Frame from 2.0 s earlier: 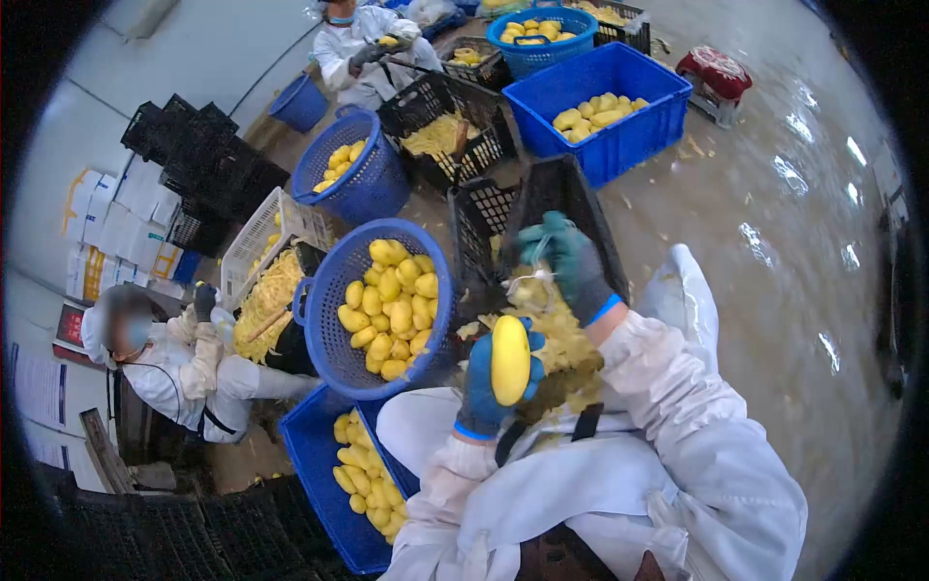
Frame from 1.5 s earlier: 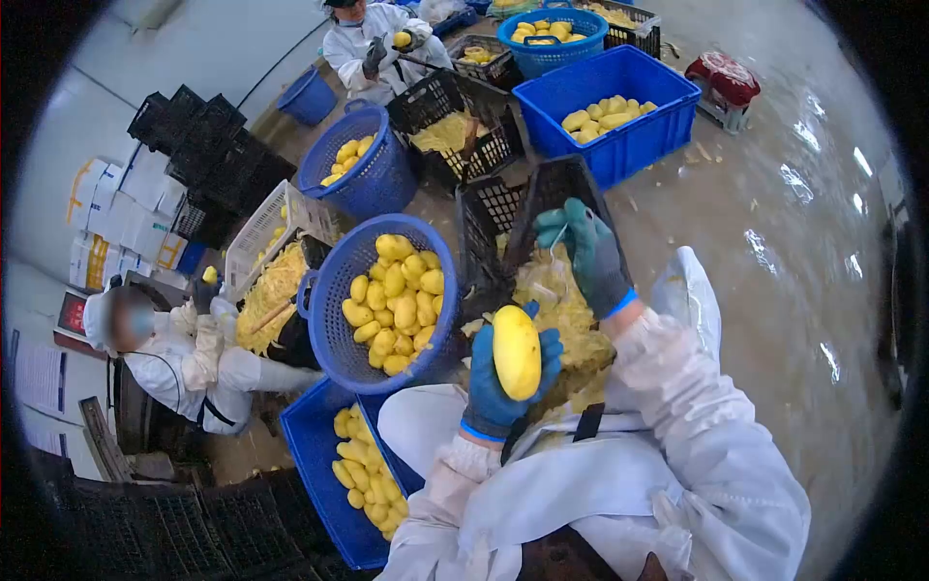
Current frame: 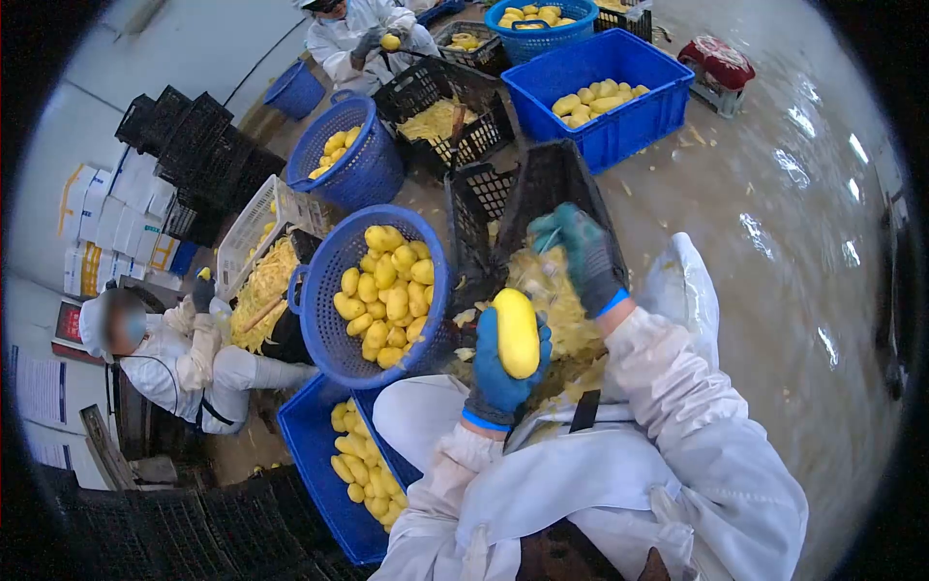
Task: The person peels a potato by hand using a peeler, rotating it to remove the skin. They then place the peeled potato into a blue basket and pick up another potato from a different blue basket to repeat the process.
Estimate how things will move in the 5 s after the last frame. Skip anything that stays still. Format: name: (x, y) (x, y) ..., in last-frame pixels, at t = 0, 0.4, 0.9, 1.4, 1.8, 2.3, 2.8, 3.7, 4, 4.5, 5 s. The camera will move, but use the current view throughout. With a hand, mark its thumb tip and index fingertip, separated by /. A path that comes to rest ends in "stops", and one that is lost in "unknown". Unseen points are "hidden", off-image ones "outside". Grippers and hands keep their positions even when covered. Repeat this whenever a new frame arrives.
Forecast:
long yellow potato: (517, 333) (515, 338) (520, 339) (516, 342) (525, 343) (514, 336) (518, 341) (534, 333) (542, 363) (543, 370) (536, 350)
metal vegetable peeler: (539, 263) (555, 252) (524, 308) (534, 278) (543, 245) (538, 256) (532, 281) (566, 308) (565, 302) (556, 275) (553, 273)
left hand: (538, 342)/(514, 307) (527, 336)/(519, 310) (524, 348)/(521, 310) (514, 334)/(530, 314) (527, 332)/(518, 297) (506, 329)/(498, 302) (502, 320)/(523, 308) (536, 347)/(530, 311) (540, 368)/(547, 332) (554, 377)/(549, 342) (554, 362)/(527, 325)
right hand: (562, 219)/(539, 237) (569, 206)/(545, 219) (541, 236)/(519, 256) (553, 216)/(530, 239) (563, 192)/(541, 210) (562, 199)/(537, 216) (541, 220)/(519, 245) (578, 252)/(532, 267) (576, 246)/(552, 260) (568, 231)/(552, 242) (565, 236)/(551, 247)

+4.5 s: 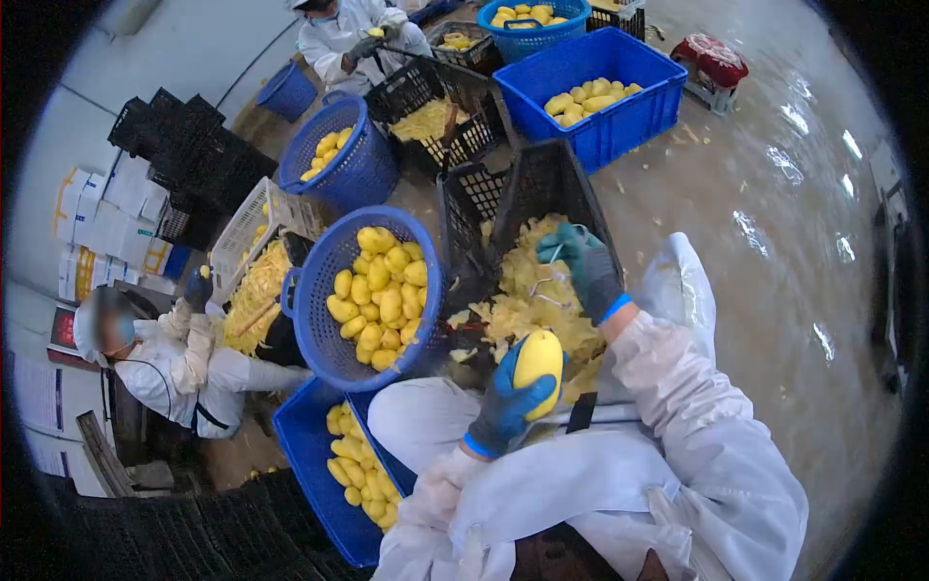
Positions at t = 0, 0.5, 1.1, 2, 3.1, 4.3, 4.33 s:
long yellow potato: (539, 372) (531, 352) (522, 349) (527, 359) (528, 349) hidden hidden
metal vegetable peeler: (550, 276) (547, 274) (558, 274) (532, 306) (535, 298) (563, 256) (561, 257)
left hand: (550, 379)/(544, 344) (550, 364)/(521, 327) (542, 361)/(513, 320) (532, 371)/(535, 339) (528, 352)/(525, 321) (317, 412)/(300, 402) (322, 396)/(305, 384)
right hand: (562, 232)/(546, 242) (559, 236)/(545, 248) (573, 224)/(554, 236) (545, 247)/(529, 257) (560, 228)/(540, 243) (553, 202)/(548, 218) (551, 204)/(545, 223)

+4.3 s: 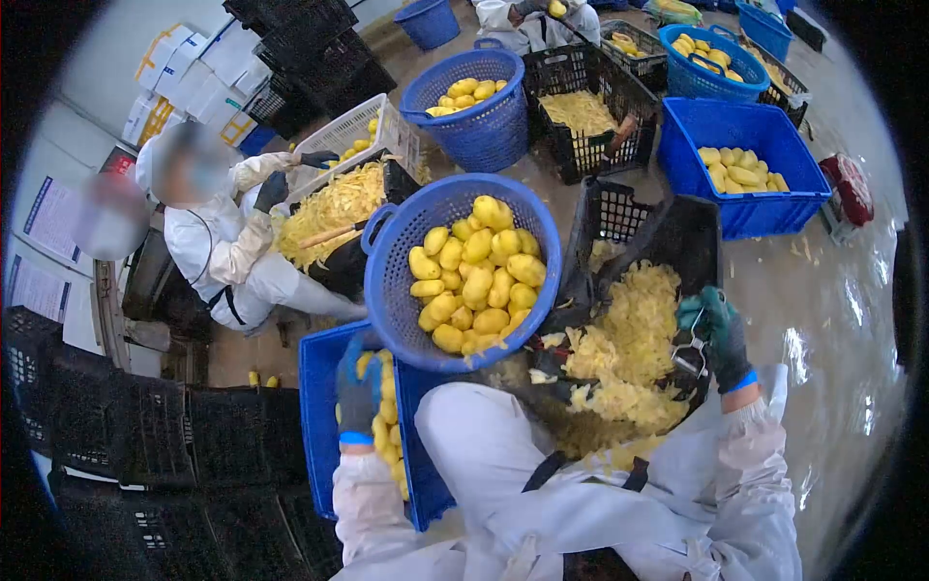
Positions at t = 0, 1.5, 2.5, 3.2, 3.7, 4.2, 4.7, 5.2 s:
metal vegetable peeler: (694, 344) (688, 358) (699, 357) (721, 376) (696, 365) (682, 378) (665, 388) (709, 350)
plump oval yellow potato: hidden (650, 419) (616, 420) (615, 402) (628, 403) (643, 423) (646, 439) (632, 428)
left hand: (380, 363)/(365, 343) (644, 408)/(660, 379) (602, 393)/(623, 385) (604, 376)/(618, 370) (616, 385)/(624, 376) (637, 411)/(648, 393) (648, 417)/(661, 401) (634, 422)/(646, 390)
right hand: (711, 289)/(695, 302) (726, 318)/(702, 320) (740, 314)/(710, 319) (750, 352)/(723, 346) (748, 332)/(715, 332) (725, 332)/(695, 336) (710, 322)/(684, 330) (751, 305)/(723, 305)

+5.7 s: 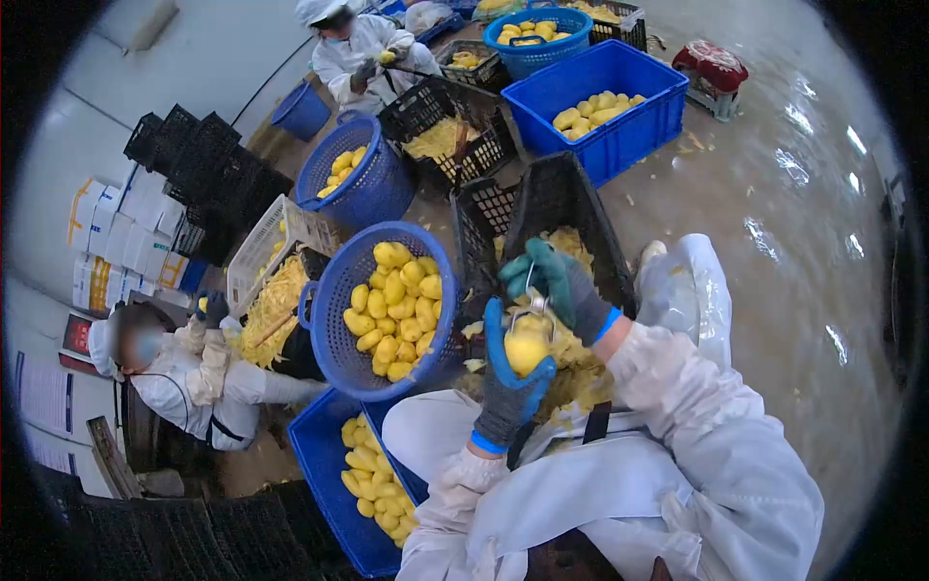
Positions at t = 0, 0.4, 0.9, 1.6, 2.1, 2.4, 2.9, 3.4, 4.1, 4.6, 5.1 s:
metal vegetable peeler: (531, 299) (566, 270) (533, 299) (552, 268) (538, 311) (539, 299) (553, 276) (547, 279) (526, 290) (549, 304) (555, 284)
plump oval yellow potato: (527, 346) (518, 350) (520, 357) (513, 351) (515, 352) (517, 359) (519, 357) (519, 350) (519, 345) (512, 348) (508, 338)
left hand: (550, 359)/(494, 308) (540, 359)/(500, 310) (490, 340)/(516, 321) (486, 334)/(515, 316) (483, 339)/(514, 318) (503, 360)/(520, 330) (542, 367)/(491, 318) (537, 362)/(487, 314) (538, 359)/(487, 315) (510, 344)/(511, 321) (485, 322)/(502, 312)
right hand: (544, 236)/(527, 258) (582, 223)/(564, 235) (555, 244)/(533, 261) (577, 229)/(551, 244) (556, 246)/(532, 269) (554, 234)/(528, 260) (567, 223)/(542, 243) (566, 228)/(538, 247) (543, 233)/(526, 253) (566, 243)/(540, 261) (574, 245)/(546, 263)

